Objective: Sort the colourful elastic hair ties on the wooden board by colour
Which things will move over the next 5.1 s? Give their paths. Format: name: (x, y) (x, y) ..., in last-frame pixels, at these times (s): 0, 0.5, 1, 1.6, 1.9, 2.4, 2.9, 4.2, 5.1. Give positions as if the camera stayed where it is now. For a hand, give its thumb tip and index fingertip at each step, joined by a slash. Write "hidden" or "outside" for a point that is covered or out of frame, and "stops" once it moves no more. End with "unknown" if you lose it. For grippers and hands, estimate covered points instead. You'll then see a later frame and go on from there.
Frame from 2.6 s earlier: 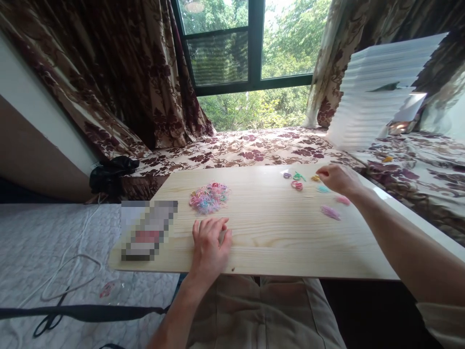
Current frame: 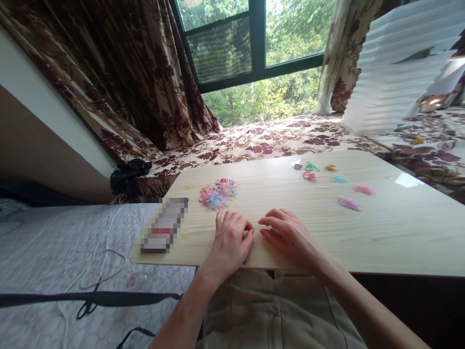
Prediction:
thin pink hair tie: (256, 229) (272, 229) (368, 212) (374, 195) (378, 195) hidden hidden hidden hidden
left hand: (248, 229)/(251, 234) (244, 226)/(247, 232) (244, 229)/(249, 229) (245, 231)/(249, 230) (245, 230)/(249, 230) (245, 229)/(249, 230) (227, 210)/(232, 208) (238, 215)/(245, 216) (239, 215)/(241, 221)
right hand: (263, 227)/(258, 225) (276, 224)/(273, 231) (373, 210)/(366, 212) (385, 195)/(378, 199) (388, 195)/(383, 197) (377, 197)/(369, 198) (286, 217)/(282, 221) stops

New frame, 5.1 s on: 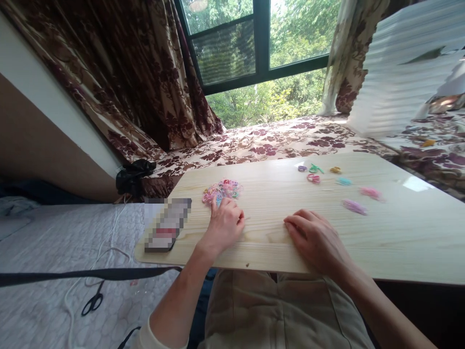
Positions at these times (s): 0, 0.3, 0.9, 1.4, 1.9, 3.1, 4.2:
thin lilac hair tie: hidden (270, 233) (275, 232) (305, 226) (362, 206) hidden hidden
left hand: (242, 216)/(244, 223) (261, 227)/(264, 233) (268, 229)/(270, 234) (248, 225)/(252, 229) (249, 226)/(253, 229) (225, 215)/(230, 214) (229, 214)/(236, 213)
right hand: (290, 222)/(284, 223) (283, 230)/(276, 227) (283, 228)/(281, 236) (308, 221)/(305, 229) (372, 203)/(366, 206) (287, 218)/(284, 221) (287, 218)/(284, 221)

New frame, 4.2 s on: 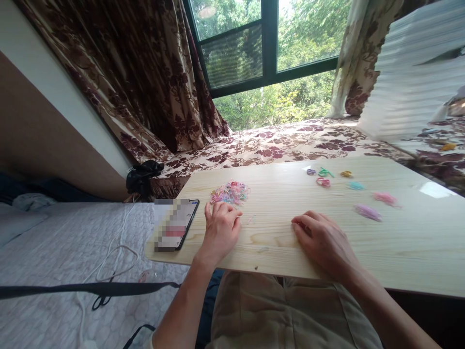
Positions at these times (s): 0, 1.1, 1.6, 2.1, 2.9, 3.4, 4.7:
thin turquoise hair tie: (251, 220) (251, 220) (265, 248) (279, 240) (362, 186) (361, 185) hidden
left hand: (236, 216)/(243, 215) (241, 218)/(243, 219) (255, 239)/(257, 248) (270, 234)/(272, 240) (254, 223)/(258, 219) (244, 220)/(248, 218) (228, 218)/(229, 223)
right hand: (296, 222)/(292, 225) (296, 222)/(293, 226) (290, 227)/(287, 231) (286, 237)/(281, 237) (369, 183)/(365, 186) (370, 182)/(365, 187) (300, 224)/(296, 228)

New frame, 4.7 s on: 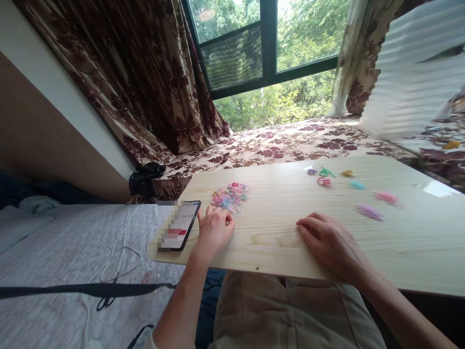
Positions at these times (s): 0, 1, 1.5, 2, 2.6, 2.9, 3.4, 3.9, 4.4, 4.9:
thin pink hair tie: hidden (285, 236) (291, 235) (369, 220) (388, 224) (388, 224) (404, 200) (405, 202) hidden hidden
left hand: (230, 218)/(231, 224) (277, 235)/(280, 240) (266, 228)/(271, 233) (262, 229)/(267, 231) (263, 232)/(266, 233) (263, 232)/(265, 233) (262, 232)/(265, 233) (262, 232)/(264, 233) (244, 221)/(248, 223) (235, 217)/(239, 219)
right hand: (301, 225)/(297, 228) (293, 238)/(288, 236) (296, 232)/(294, 239) (369, 219)/(361, 222) (401, 221)/(393, 224) (401, 221)/(393, 223) (414, 196)/(409, 202) (420, 202)/(407, 202) (354, 211)/(348, 211) (299, 224)/(295, 224)

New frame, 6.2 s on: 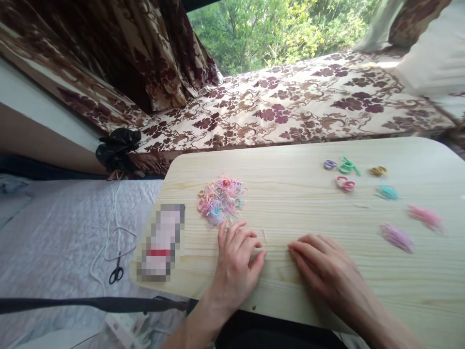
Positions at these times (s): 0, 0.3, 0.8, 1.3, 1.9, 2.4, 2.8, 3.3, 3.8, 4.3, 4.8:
thin pink hair tie: (264, 236) (264, 236) (272, 240) (332, 253) outside outside hidden hidden hidden hidden hidden
left hand: (259, 247)/(261, 248) (264, 236)/(265, 239) (251, 238)/(259, 231) (265, 238)/(272, 231) (280, 240)/(286, 236) (277, 240)/(285, 236) (272, 236)/(280, 233) (223, 233)/(228, 232) (227, 233)/(233, 236) (226, 233)/(234, 228) (225, 232)/(228, 233)
right hand: (295, 250)/(288, 251) (291, 244)/(283, 246) (281, 239)/(280, 247) (324, 251)/(320, 260) (457, 250)/(446, 254) outside/(456, 237) (327, 244)/(318, 242) (290, 243)/(286, 243) stops

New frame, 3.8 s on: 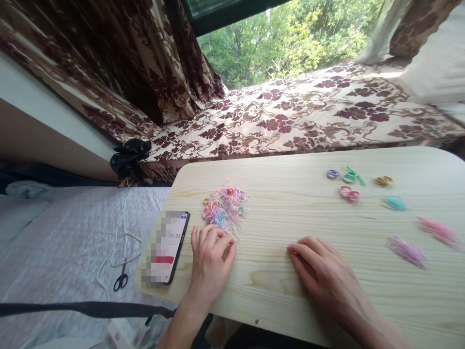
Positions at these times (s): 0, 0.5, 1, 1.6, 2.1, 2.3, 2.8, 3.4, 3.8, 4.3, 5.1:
thin turquoise hair tie: (235, 236) (236, 237) (233, 239) (260, 248) (287, 256) (293, 258) (388, 264) (400, 207) hidden hidden hidden
left hand: (231, 241)/(236, 245) (229, 241)/(237, 236) (229, 241)/(231, 241) (236, 240)/(240, 249) (279, 255)/(283, 262) (283, 254)/(286, 262) (276, 248)/(282, 247) (272, 248)/(278, 246) (266, 244)/(272, 240) (237, 229)/(244, 229) (246, 228)/(252, 217)
right hand: (294, 253)/(289, 254) (293, 254)/(288, 253) (293, 254)/(289, 254) (294, 253)/(290, 255) (297, 258)/(289, 254) (303, 256)/(298, 263) (399, 269)/(390, 265) (412, 205)/(403, 209) (415, 220)/(404, 219) (314, 243)/(308, 243) (313, 243)/(309, 243)

